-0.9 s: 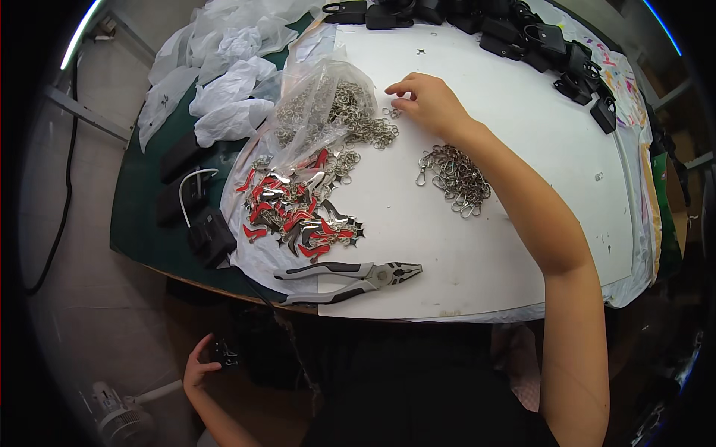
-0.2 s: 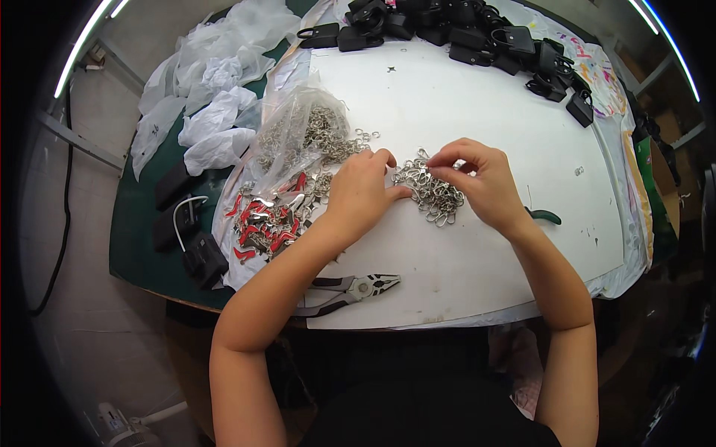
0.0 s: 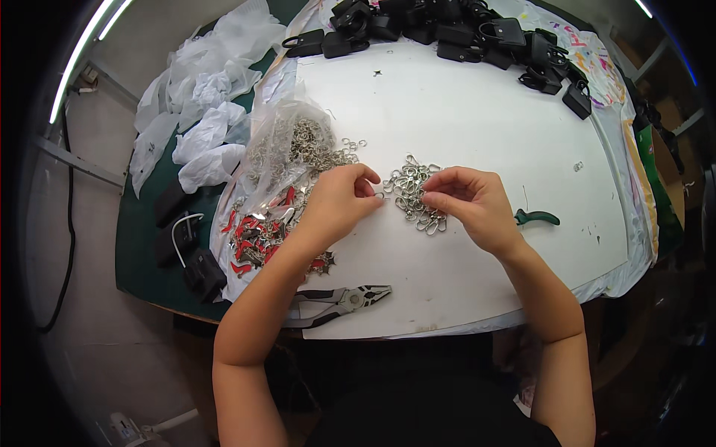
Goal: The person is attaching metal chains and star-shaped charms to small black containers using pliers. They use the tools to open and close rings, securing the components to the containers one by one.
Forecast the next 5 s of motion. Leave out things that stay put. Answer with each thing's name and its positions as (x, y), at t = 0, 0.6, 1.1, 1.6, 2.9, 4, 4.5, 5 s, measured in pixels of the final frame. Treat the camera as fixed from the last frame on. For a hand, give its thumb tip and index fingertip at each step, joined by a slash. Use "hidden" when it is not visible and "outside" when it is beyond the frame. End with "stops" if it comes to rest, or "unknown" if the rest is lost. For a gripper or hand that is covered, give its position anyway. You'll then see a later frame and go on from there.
small black handbag-shaped case: (339, 45) (339, 45) (339, 45) (339, 45) (391, 285) (367, 290) (366, 287) (382, 297)
short metal chain with ring: (422, 197) (403, 228) (408, 229) (449, 217) (430, 272) (414, 284) (410, 285) (410, 280)
silver swivel clasp: (381, 192) (391, 213) (398, 214) hidden hidden hidden hidden hidden
left hand: (378, 200)/(373, 185) (385, 225)/(388, 220) (390, 232)/(393, 220) (365, 79)/(350, 67) (384, 288)/(390, 232) (385, 306)/(367, 228) (387, 314)/(371, 235) (381, 328)/(346, 277)
right hand: (427, 197)/(422, 191) (410, 230)/(404, 225) (415, 230)/(412, 226) (446, 223)/(462, 219) (440, 277)/(440, 265) (411, 295)/(402, 274) (409, 292)/(413, 283) (409, 286)/(410, 278)

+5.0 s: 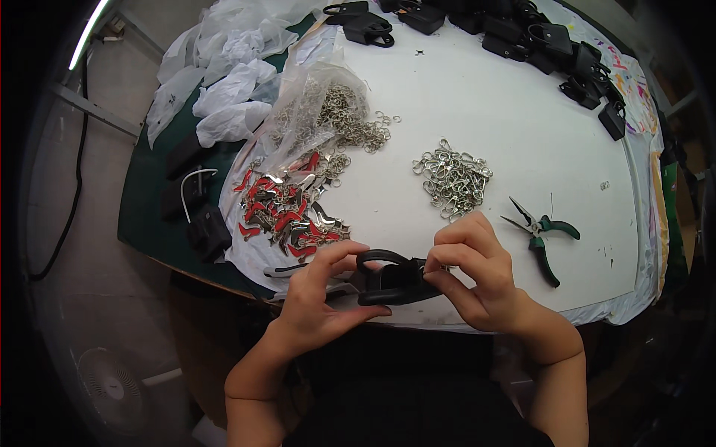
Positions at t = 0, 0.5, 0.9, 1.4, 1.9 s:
grey-handled combination pliers: (286, 270) (317, 274) (347, 301) (348, 298) (323, 295)
green-handled needle-nose pliers: (538, 232) (538, 232) (538, 232) (538, 232) (554, 243)
small black handbag-shaped case: (397, 282) (415, 282) (408, 286) (421, 291) (397, 291)
short metal chain with ring: (430, 268) (436, 287) (424, 305) (431, 302) (409, 302)
silver swivel clasp: hidden hidden hidden (455, 299) (435, 299)
left hand: (388, 314)/(362, 255) (316, 301)/(296, 291) (312, 319)/(298, 302) (309, 310)/(298, 297) (292, 305)/(292, 270)
right hand: (427, 275)/(431, 266) (438, 290)/(439, 280) (425, 303)/(430, 294) (457, 305)/(476, 254) (546, 268)/(557, 232)

